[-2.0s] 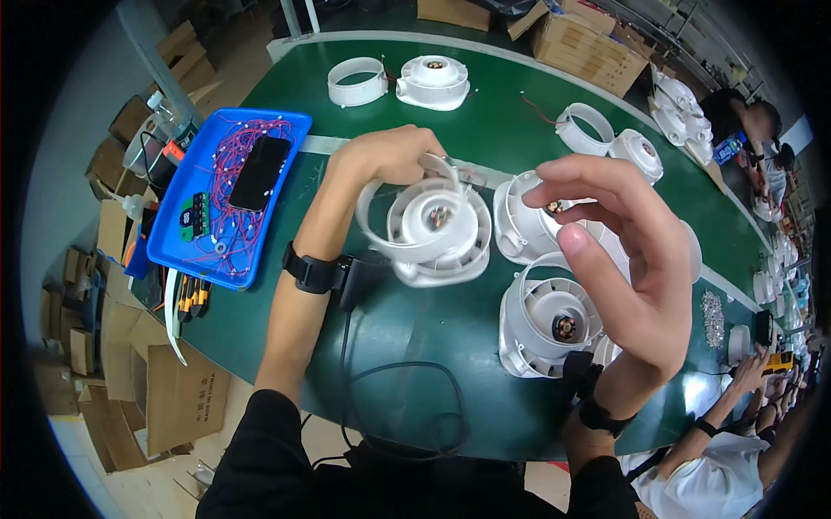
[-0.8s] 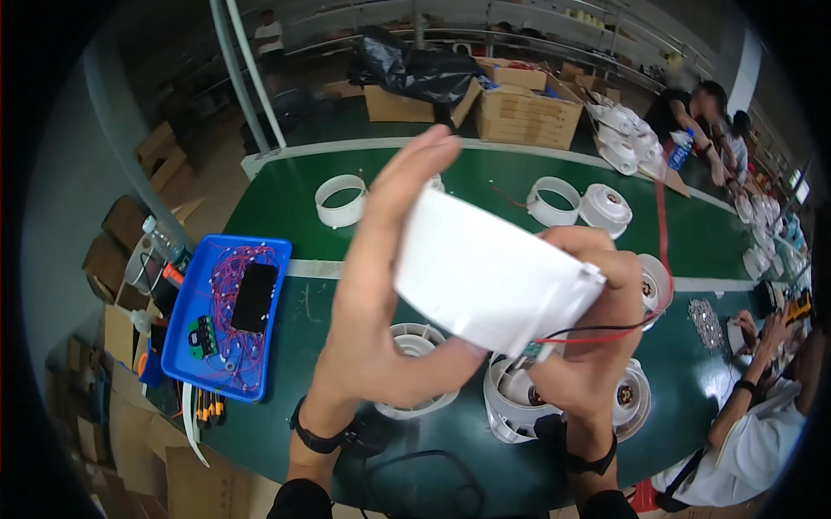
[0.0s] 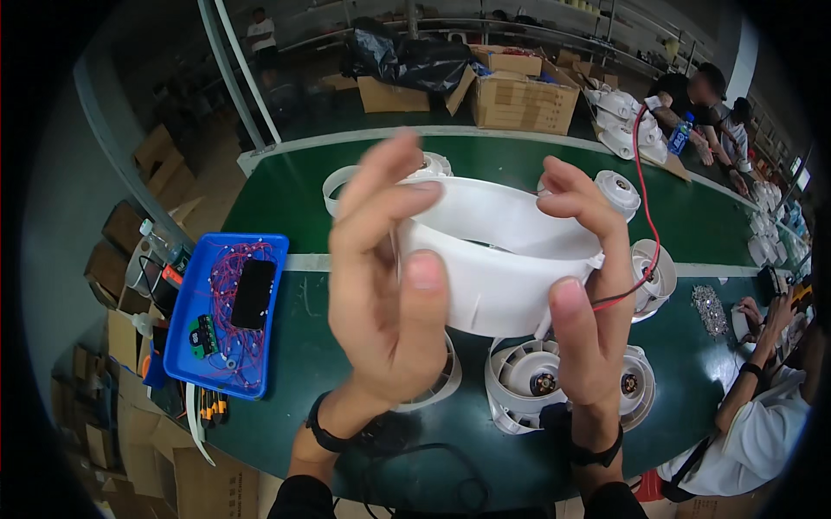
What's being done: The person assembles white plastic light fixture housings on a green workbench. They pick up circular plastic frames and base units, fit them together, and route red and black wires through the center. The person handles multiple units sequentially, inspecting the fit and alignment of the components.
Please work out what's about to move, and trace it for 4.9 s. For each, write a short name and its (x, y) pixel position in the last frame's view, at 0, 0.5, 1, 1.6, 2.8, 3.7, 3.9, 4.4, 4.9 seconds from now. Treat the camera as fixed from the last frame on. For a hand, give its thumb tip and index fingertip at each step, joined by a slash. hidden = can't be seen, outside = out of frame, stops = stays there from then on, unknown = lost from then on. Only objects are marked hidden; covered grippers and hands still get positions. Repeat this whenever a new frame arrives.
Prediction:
white plastic ring with wires: (500, 257) (501, 243) (482, 237) (447, 229) (497, 220) (459, 219) (456, 228) (454, 227) (493, 219)
left hand: (419, 259)/(410, 173) (523, 315)/(398, 135) (433, 301)/(359, 119) (446, 309)/(334, 133) (470, 275)/(372, 124) (501, 354)/(314, 134) (505, 316)/(338, 112) (383, 243)/(304, 119) (600, 324)/(495, 120)
right hand: (559, 294)/(553, 192) (576, 333)/(572, 211) (570, 337)/(569, 216) (571, 261)/(601, 162) (604, 284)/(590, 164) (501, 322)/(534, 188) (464, 326)/(499, 223) (453, 335)/(488, 197) (438, 320)/(484, 200)

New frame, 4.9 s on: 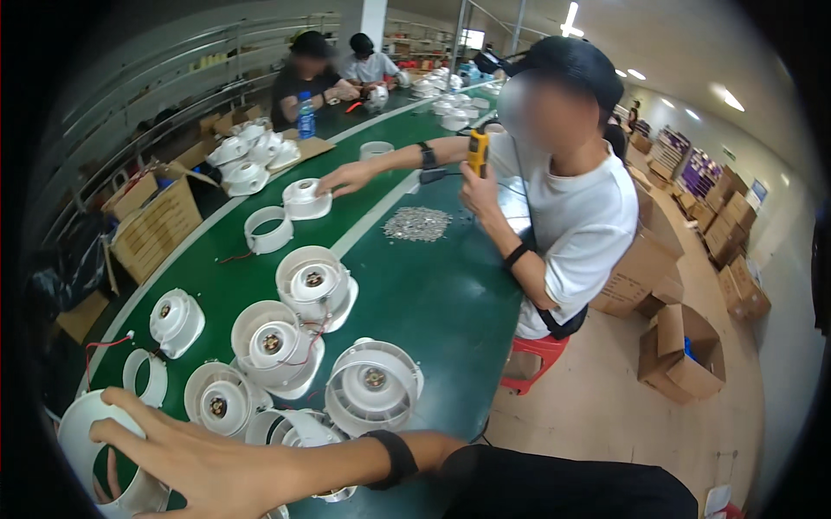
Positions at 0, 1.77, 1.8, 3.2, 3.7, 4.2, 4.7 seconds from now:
white plastic ring with wires: (110, 454) (137, 417) (138, 412) (135, 469) (106, 438) (113, 474) (113, 474)
white round housing base: outside outside outside outside outside outside (156, 440)
right hand: outside/(109, 433) outside/(115, 365) outside/(116, 369) outside/(159, 499) outside/(190, 503) outside/(218, 514) outside/(224, 513)

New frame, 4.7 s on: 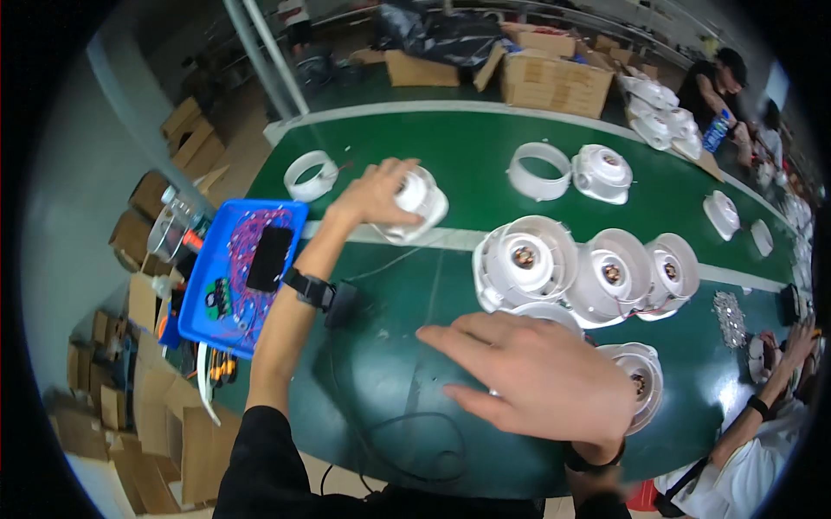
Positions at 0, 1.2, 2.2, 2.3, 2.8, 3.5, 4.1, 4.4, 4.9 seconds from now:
white round housing base: (410, 205) (424, 162) stops
white plastic ring with wires: (531, 258) (392, 258) (376, 260) (376, 257) (428, 239) (501, 216) (497, 193) (520, 187) (511, 191)
white round housing base: (522, 269) (413, 278) (398, 338) stops
left hand: (418, 224)/(416, 162) (380, 250)/(385, 236) (340, 221)/(371, 166) (338, 221)/(369, 163) (372, 266)/(353, 96) (498, 283)/(462, 164) (510, 297)/(451, 151) (478, 303)/(488, 196) (462, 302)/(457, 271)
right hand: (465, 389)/(447, 335) (465, 397)/(455, 355) (451, 322)/(461, 215) (443, 326)/(458, 211) (556, 245)/(518, 157) (514, 267)/(573, 144) (558, 252)/(557, 212) (572, 265)/(583, 228) (521, 275)/(556, 237)

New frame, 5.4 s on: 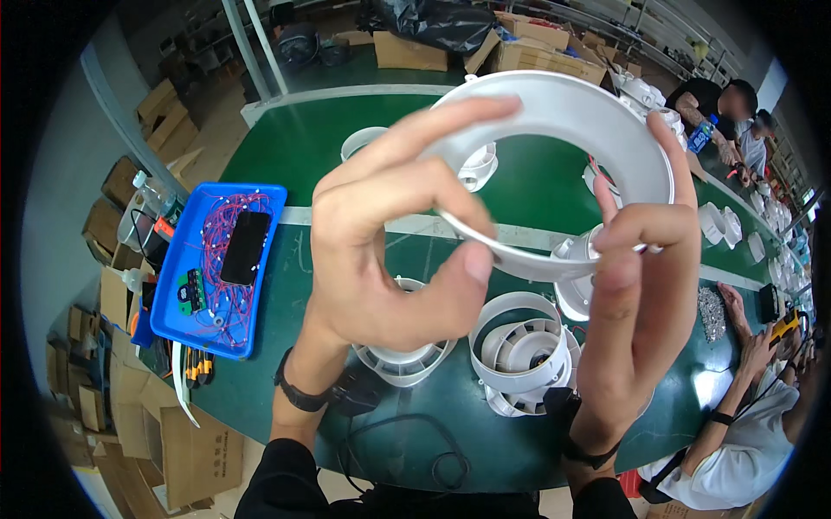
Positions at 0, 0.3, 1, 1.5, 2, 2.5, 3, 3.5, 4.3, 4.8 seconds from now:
white plastic ring with wires: (552, 175) (546, 213) (580, 196) (583, 211) (586, 191) (588, 203) (589, 159) (627, 166) (603, 171) (591, 179)
left hand: (495, 273)/(470, 214) (566, 267)/(431, 72) (576, 275)/(436, 91) (462, 171)/(436, 107) (545, 248)/(448, 91) (532, 262)/(452, 79) (545, 286)/(464, 72) (551, 253)/(459, 70) (500, 196)/(471, 78) (514, 203)/(497, 94)
right hand: (628, 259)/(617, 225) (684, 211)/(618, 213) (621, 239)/(641, 132) (672, 203)/(633, 144) (667, 234)/(615, 147) (720, 248)/(639, 134) (525, 283)/(637, 129) (545, 271)/(632, 146) (542, 274)/(637, 150) (574, 269)/(638, 149)

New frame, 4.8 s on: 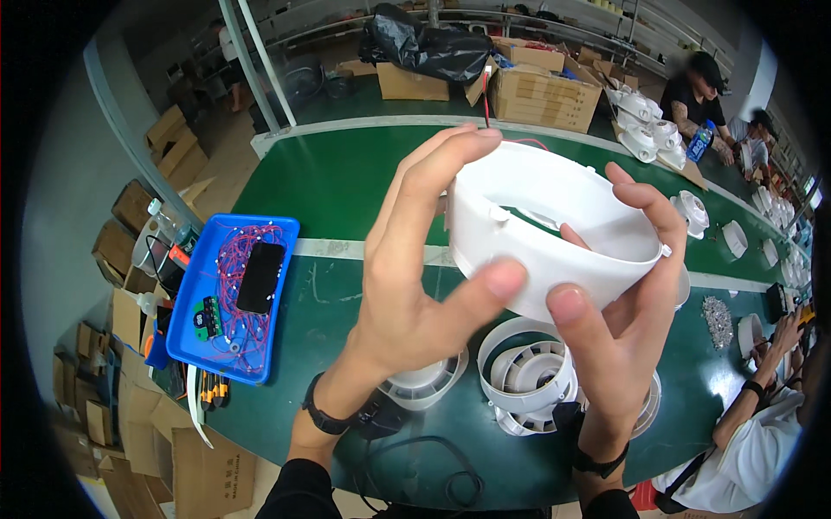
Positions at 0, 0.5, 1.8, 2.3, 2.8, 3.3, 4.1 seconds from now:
white plastic ring with wires: (552, 231) (548, 238) (335, 197) (332, 191) stops
white round housing base: (422, 367) (422, 367) (422, 367) (422, 367) (430, 274) (386, 187) (392, 185)
white round housing base: (535, 387) (535, 387) (535, 387) (535, 387) (535, 387) (535, 387) (525, 369)
left hand: (503, 243)/(486, 142) (415, 202)/(459, 147) (328, 208)/(306, 201) (423, 278)/(437, 248) (413, 234)/(420, 221) (353, 197)/(341, 181) (516, 335)/(538, 319)
right hand: (555, 298)/(622, 177) (574, 301)/(619, 178) (487, 318)/(499, 249) (493, 333)/(497, 283) (510, 356)/(497, 280) (503, 386)/(489, 285) (500, 397)/(487, 350)

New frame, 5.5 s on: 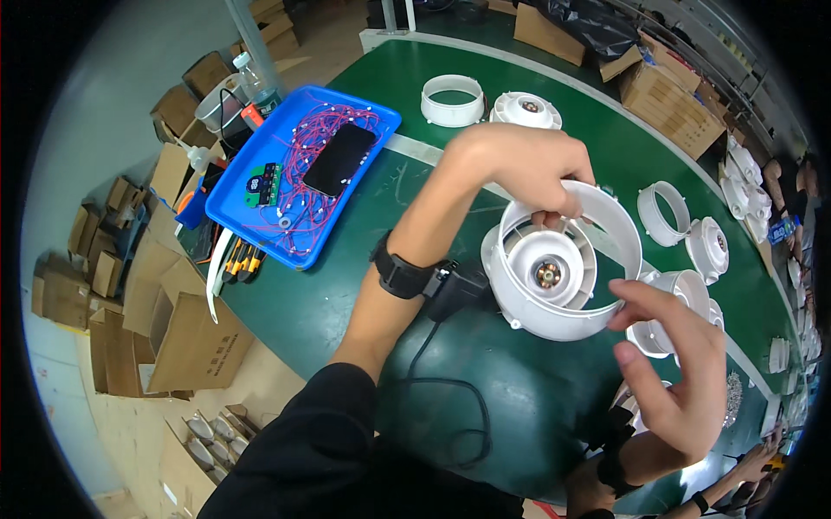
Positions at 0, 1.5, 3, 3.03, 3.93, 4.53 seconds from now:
white plastic ring with wires: (569, 259) (613, 389) (614, 396) (614, 396) (558, 354) (533, 386)
white round housing base: (540, 270) (561, 242) (543, 250) (544, 250) (539, 250) (536, 251)
left hand: (573, 214)/(565, 213) (551, 255)/(573, 220) (554, 251)/(560, 240) (552, 251)/(560, 240) (528, 249)/(535, 242) (545, 231)/(552, 221)
right hand: (620, 359)/(622, 287) (650, 363)/(626, 323) (651, 374)/(616, 335) (651, 374)/(617, 336) (576, 331)/(579, 309) (568, 260)/(569, 260)

